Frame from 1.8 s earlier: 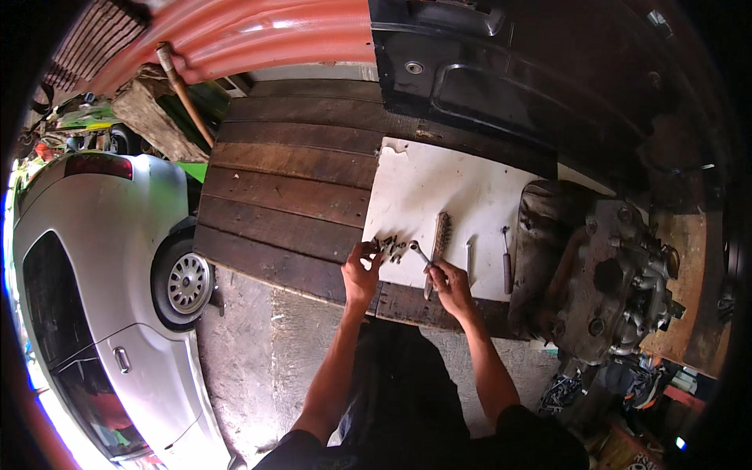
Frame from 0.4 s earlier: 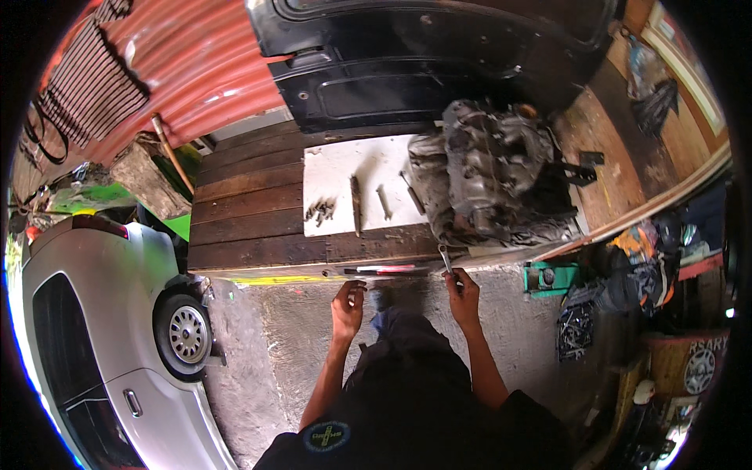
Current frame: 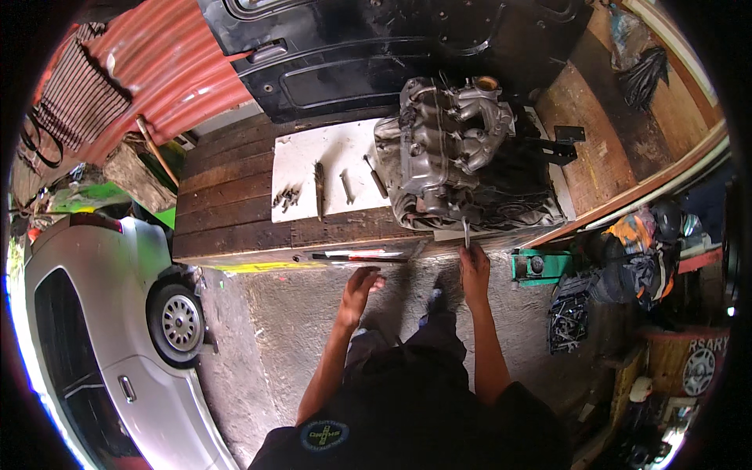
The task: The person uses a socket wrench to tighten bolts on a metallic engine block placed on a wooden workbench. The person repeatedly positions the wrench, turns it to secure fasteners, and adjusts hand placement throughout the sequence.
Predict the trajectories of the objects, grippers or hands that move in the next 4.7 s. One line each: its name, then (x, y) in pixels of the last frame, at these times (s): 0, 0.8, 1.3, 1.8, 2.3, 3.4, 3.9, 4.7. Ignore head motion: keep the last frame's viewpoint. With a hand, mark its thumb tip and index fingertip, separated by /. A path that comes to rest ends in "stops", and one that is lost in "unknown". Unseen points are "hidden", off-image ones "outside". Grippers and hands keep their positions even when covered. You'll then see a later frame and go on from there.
long silver ring wrench: (466, 239) (492, 233) (492, 224) (480, 215) (464, 213) (468, 205) (472, 191) (457, 195)
left hand: (374, 275)/(379, 269) (441, 199)/(444, 197) (444, 202)/(441, 199) (434, 210)/(434, 210) (439, 209)/(439, 211) (435, 212)/(437, 212) (459, 211)/(439, 202) (447, 204)/(445, 200)
right hand: (461, 248)/(460, 252) (485, 237)/(482, 243) (484, 226)/(481, 233) (473, 220)/(472, 226) (447, 201)/(447, 214) (454, 210)/(457, 223) (475, 204)/(474, 199) (455, 206)/(454, 189)

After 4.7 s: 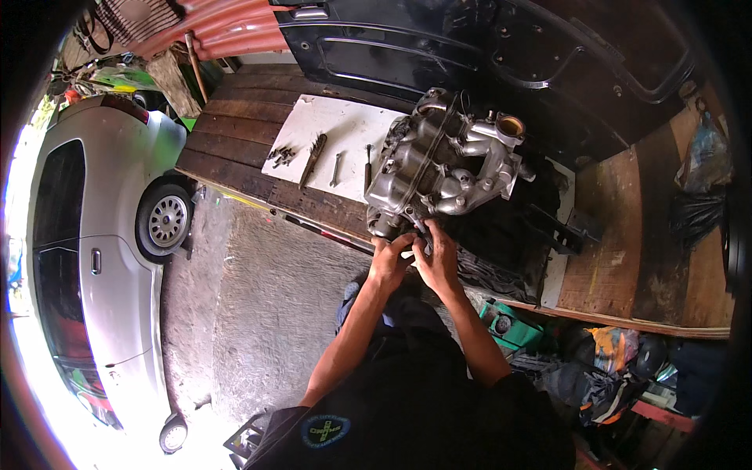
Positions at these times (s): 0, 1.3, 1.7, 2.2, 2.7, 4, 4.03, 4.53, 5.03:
long silver ring wrench: (422, 230) (331, 180) (333, 162) (326, 161) stops
left hand: (410, 233)/(412, 228) (298, 216)/(302, 212) (290, 186)/(295, 182) (310, 178)/(318, 177) (390, 227)/(393, 225) (406, 227)/(402, 232) (406, 228)/(402, 233) (391, 219)/(399, 227) (383, 234)/(392, 238)
right hand: (416, 239)/(425, 222) (332, 199)/(336, 182) (332, 179)/(337, 164) (332, 204)/(330, 198) (413, 245)/(417, 246) (413, 233)/(406, 242) (413, 234)/(406, 243) (414, 248)/(420, 250) (410, 234)/(413, 237)

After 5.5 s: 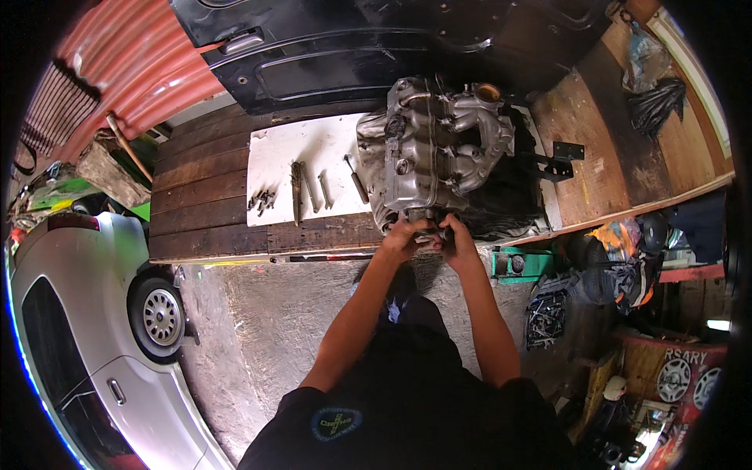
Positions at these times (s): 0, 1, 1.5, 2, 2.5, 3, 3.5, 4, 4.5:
left hand: (430, 222)/(433, 219) (421, 224)/(426, 217) (416, 226)/(412, 221) (415, 240)/(421, 230) (423, 236)/(425, 233) (425, 238)/(424, 227) (429, 240)/(432, 228) (425, 233)/(427, 221) (415, 234)/(419, 226)
right hand: (447, 215)/(445, 225) (439, 221)/(436, 235) (445, 222)/(458, 215) (441, 214)/(457, 219) (449, 216)/(453, 228) (435, 231)/(444, 224) (445, 227)/(456, 227) (428, 233)/(431, 229) (425, 233)/(432, 238)

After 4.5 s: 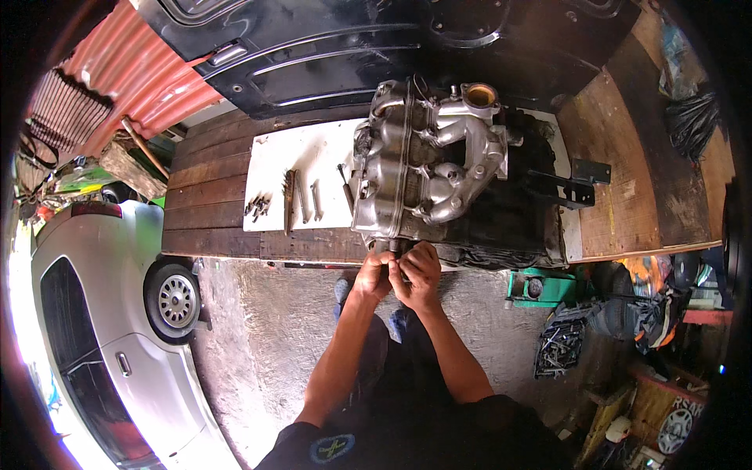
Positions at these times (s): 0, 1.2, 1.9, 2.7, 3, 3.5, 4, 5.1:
right hand: (392, 263)/(401, 269) (404, 246)/(405, 260) (400, 213)/(428, 249) (349, 229)/(392, 242) (355, 261)/(389, 274) (411, 250)/(409, 254) (405, 247)/(408, 257) (455, 263)/(439, 266)

